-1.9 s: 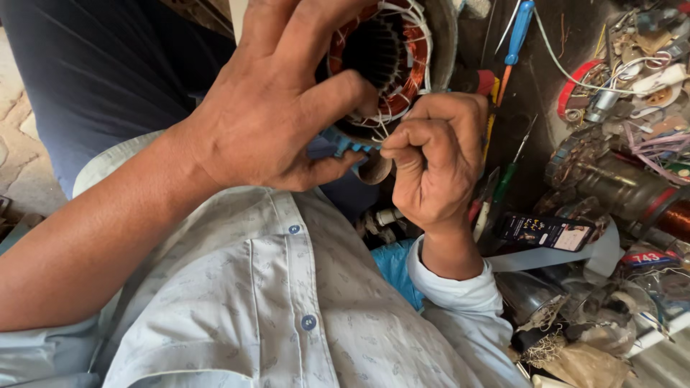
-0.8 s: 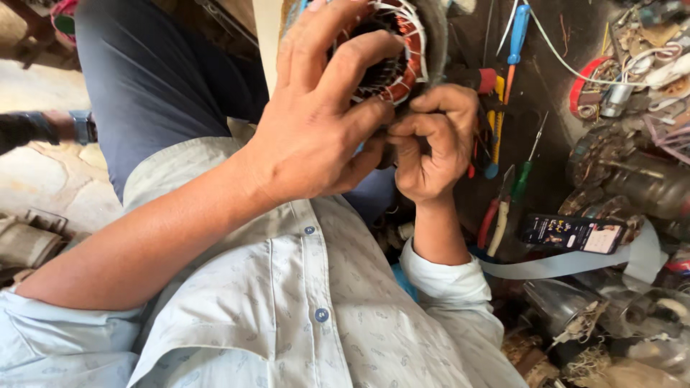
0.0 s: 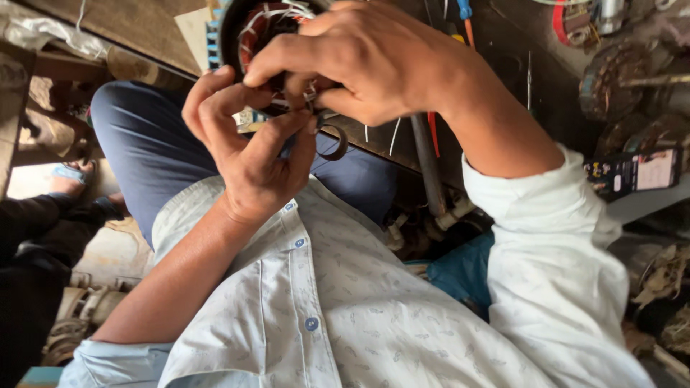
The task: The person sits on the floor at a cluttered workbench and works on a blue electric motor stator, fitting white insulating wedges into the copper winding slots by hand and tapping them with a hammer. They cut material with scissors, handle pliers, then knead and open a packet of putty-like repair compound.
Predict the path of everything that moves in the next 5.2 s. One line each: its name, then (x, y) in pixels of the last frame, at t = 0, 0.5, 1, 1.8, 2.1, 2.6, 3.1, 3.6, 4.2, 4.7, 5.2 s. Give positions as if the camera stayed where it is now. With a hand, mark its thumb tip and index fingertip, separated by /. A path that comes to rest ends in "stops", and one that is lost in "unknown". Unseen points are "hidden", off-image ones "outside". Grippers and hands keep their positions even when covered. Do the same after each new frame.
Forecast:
hammer with red tips: (423, 140) (423, 140) (423, 140) (423, 140) (448, 128) (615, 132) (434, 116) (441, 108) (422, 123) (407, 127) (418, 126)
blue motor stator with copper windings: (280, 52) (285, 67) (297, 71) (331, 94) (331, 101) (335, 106) (328, 112) (332, 115) stops
white binding string: (309, 105) (312, 118) (326, 133) (362, 158) (362, 167) (365, 172) (362, 179) (365, 181) stops
left hand: (310, 112)/(305, 111) (315, 138)/(307, 133) (327, 139)/(323, 139) (365, 168)/(350, 157) (362, 181)/(348, 171) (362, 190)/(354, 181) (363, 195)/(348, 188) (361, 199)/(357, 189) stops
right hand: (308, 102)/(263, 70) (330, 112)/(319, 85) (332, 118)/(325, 108) (460, 100)/(469, 90) (440, 154)/(462, 137) (606, 182)/(604, 131) (466, 166)/(438, 112) (481, 149)/(442, 105) (490, 145)/(444, 112) (461, 146)/(416, 110) (477, 151)/(443, 115)

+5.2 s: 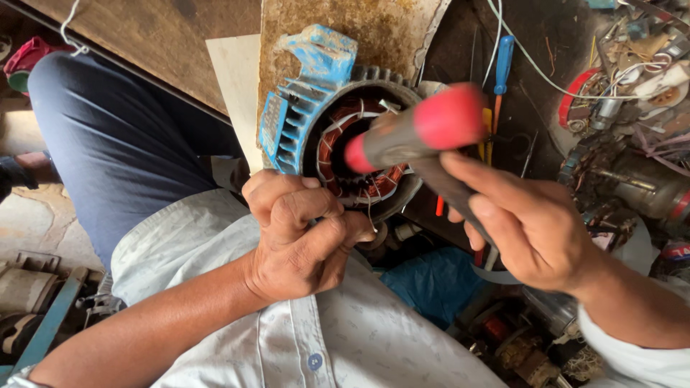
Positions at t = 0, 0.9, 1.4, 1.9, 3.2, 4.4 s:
hammer with red tips: (433, 168) (439, 177) (447, 173) (453, 192) stops
blue motor stator with copper windings: (345, 142) (337, 101) (341, 107) (355, 104) (359, 130) (356, 117)
white binding string: (371, 218) (350, 168) (349, 156) (347, 143) (371, 156) (362, 150)
left hand: (360, 230)/(363, 227) (343, 174)/(339, 178) (334, 159)/(332, 150) (335, 125)/(331, 125) (343, 172)/(336, 115) (356, 182)/(346, 146)
right hand: (482, 204)/(462, 167) (458, 198)/(453, 179) (435, 189)/(460, 178) (347, 158)/(366, 144) (376, 153)/(381, 158) (382, 145)/(386, 145)

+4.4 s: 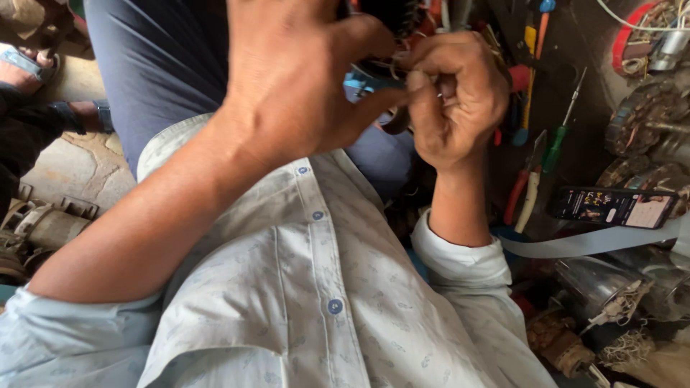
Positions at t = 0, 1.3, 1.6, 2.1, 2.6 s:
blue motor stator with copper windings: (394, 27) (377, 26) (378, 19) (367, 17) (365, 28)
white binding string: (397, 71) (392, 55) (391, 46) (385, 49) (381, 53)
left hand: (388, 103)/(382, 54) (372, 70)/(376, 55) (384, 66)/(382, 45) (379, 64)/(371, 54) (369, 67)/(362, 50)
right hand: (418, 64)/(423, 66) (390, 70)/(400, 69) (394, 46)/(405, 51) (398, 51)/(423, 13) (404, 52)/(402, 44)

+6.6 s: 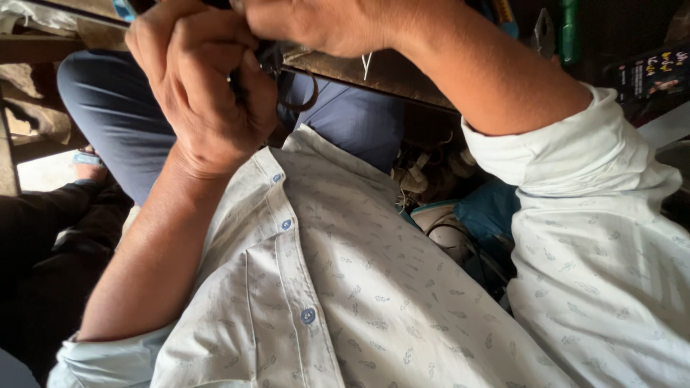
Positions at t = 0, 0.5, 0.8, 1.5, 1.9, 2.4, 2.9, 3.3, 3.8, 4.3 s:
blue motor stator with copper windings: (253, 27) outside outside outside outside outside outside outside outside outside
white binding string: hidden hidden hidden hidden hidden hidden (292, 75) (272, 66) (274, 62) (282, 36)
left hand: (252, 44)/(241, 52) (272, 74)/(261, 68) (275, 70)/(274, 61) (295, 39)/(299, 23) (289, 49)/(298, 5) (290, 61)/(282, 5) (279, 95)/(242, 17) (244, 23)/outside (276, 13)/outside (258, 10)/(250, 6)
right hand: (248, 22)/(275, 30) (271, 28)/(282, 14) (274, 14)/(285, 4) outside (316, 32)/outside (288, 42)/(299, 2) (295, 59)/(298, 53) (292, 56)/(298, 55) (290, 55)/(300, 52) (285, 54)/(302, 50)

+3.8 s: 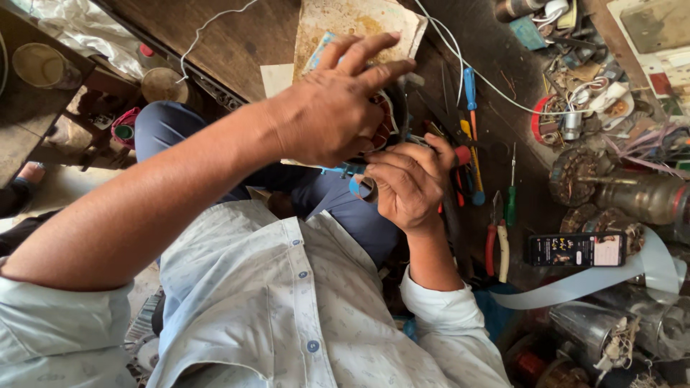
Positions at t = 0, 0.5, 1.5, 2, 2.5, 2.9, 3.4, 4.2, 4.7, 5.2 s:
white binding string: (356, 167) (364, 156) (365, 156) (364, 156) (367, 151) (366, 152) (369, 147) (368, 148) (364, 149) (365, 155)
left hand: (366, 144)/(364, 132) (357, 139)/(349, 135) (360, 148)/(352, 136) (352, 140)/(347, 135) (362, 151)/(364, 140) (357, 154)/(361, 145) (358, 160)/(366, 144) (354, 162)/(357, 151) stops
right hand: (369, 167)/(372, 167) (365, 166)/(373, 167) (370, 162)/(374, 167) (369, 161)/(374, 165) (369, 160)/(374, 164) (365, 165)/(373, 165) (369, 147)/(382, 144) (371, 151)/(397, 124) (370, 152)/(373, 145) (375, 165)/(383, 158)

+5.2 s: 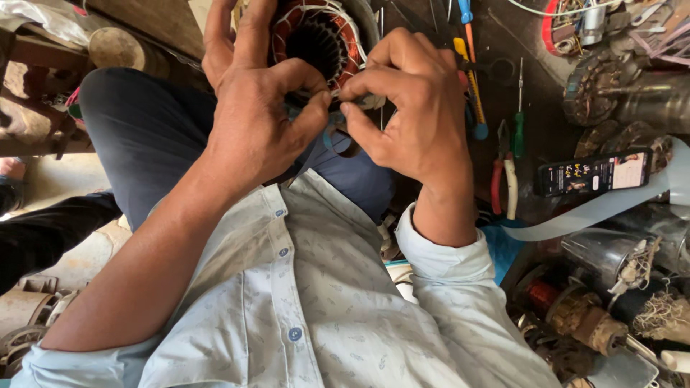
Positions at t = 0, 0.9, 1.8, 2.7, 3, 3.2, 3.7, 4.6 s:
blue motor stator with copper windings: (319, 45) (326, 44) (323, 57) (324, 31) (322, 35) (327, 47) (329, 41) (317, 17)
left hand: (324, 105)/(320, 95) (331, 105)/(330, 92) (309, 101)/(314, 90) (339, 103)/(344, 97) (322, 112)/(352, 100) (302, 90)/(323, 64) (314, 82)/(351, 90) (337, 73)/(339, 66)
right hand: (349, 108)/(356, 98) (354, 113)/(364, 96) (359, 106)/(370, 99) (351, 87)/(367, 75) (344, 90)/(361, 76) (354, 88)/(363, 79) (346, 89)/(370, 67) (361, 59)/(371, 42)

